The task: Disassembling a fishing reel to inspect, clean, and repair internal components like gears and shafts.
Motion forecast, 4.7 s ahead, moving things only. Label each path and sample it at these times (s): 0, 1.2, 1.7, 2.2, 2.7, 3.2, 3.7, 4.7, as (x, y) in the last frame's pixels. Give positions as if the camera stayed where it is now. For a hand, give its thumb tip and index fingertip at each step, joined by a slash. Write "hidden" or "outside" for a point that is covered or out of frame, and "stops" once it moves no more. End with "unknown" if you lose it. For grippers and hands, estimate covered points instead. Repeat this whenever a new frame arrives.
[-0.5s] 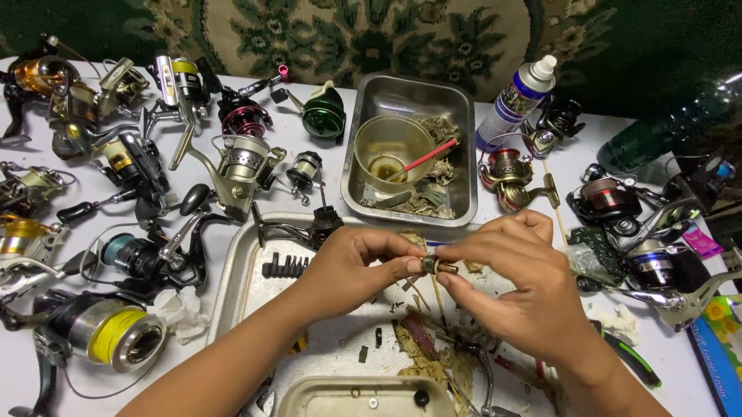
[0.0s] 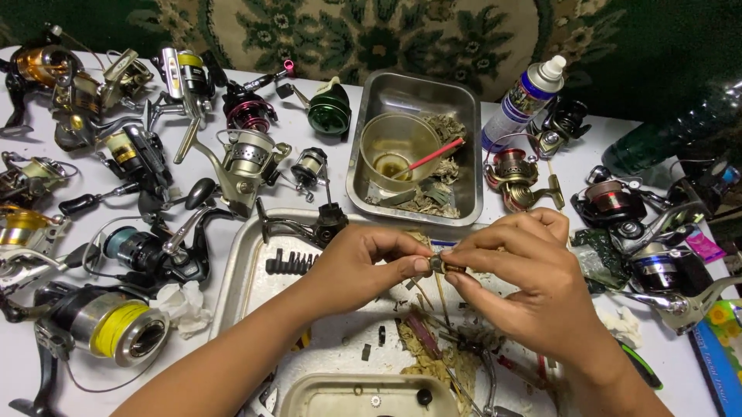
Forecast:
small brass pinion gear with bearing: (437, 264) (435, 264) (435, 258) (437, 263) (441, 265) (439, 267) (440, 264) (439, 302)
left hand: (428, 264)/(434, 257) (427, 265)/(442, 253) (427, 266)/(436, 241) (427, 270)/(440, 239) (432, 274)/(432, 261) (429, 276)/(434, 264) (427, 270)/(435, 257) (433, 298)/(446, 280)
right hand: (447, 273)/(445, 261) (441, 282)/(444, 251) (446, 264)/(438, 240) (446, 272)/(444, 251) (451, 273)/(450, 256) (450, 276)/(449, 252) (448, 274)/(445, 254) (446, 302)/(451, 288)

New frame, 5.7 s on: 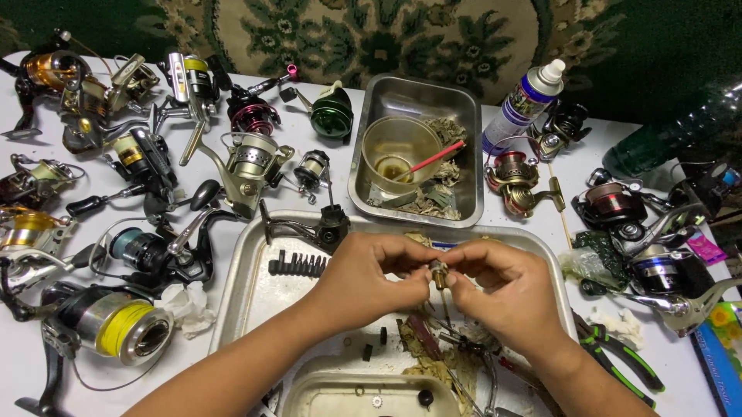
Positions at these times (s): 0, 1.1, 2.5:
left hand: (431, 282)/(446, 262) (431, 281)/(436, 256) (437, 297)/(448, 266)
right hand: (447, 279)/(442, 261) (447, 279)/(446, 255) (452, 288)/(456, 273)

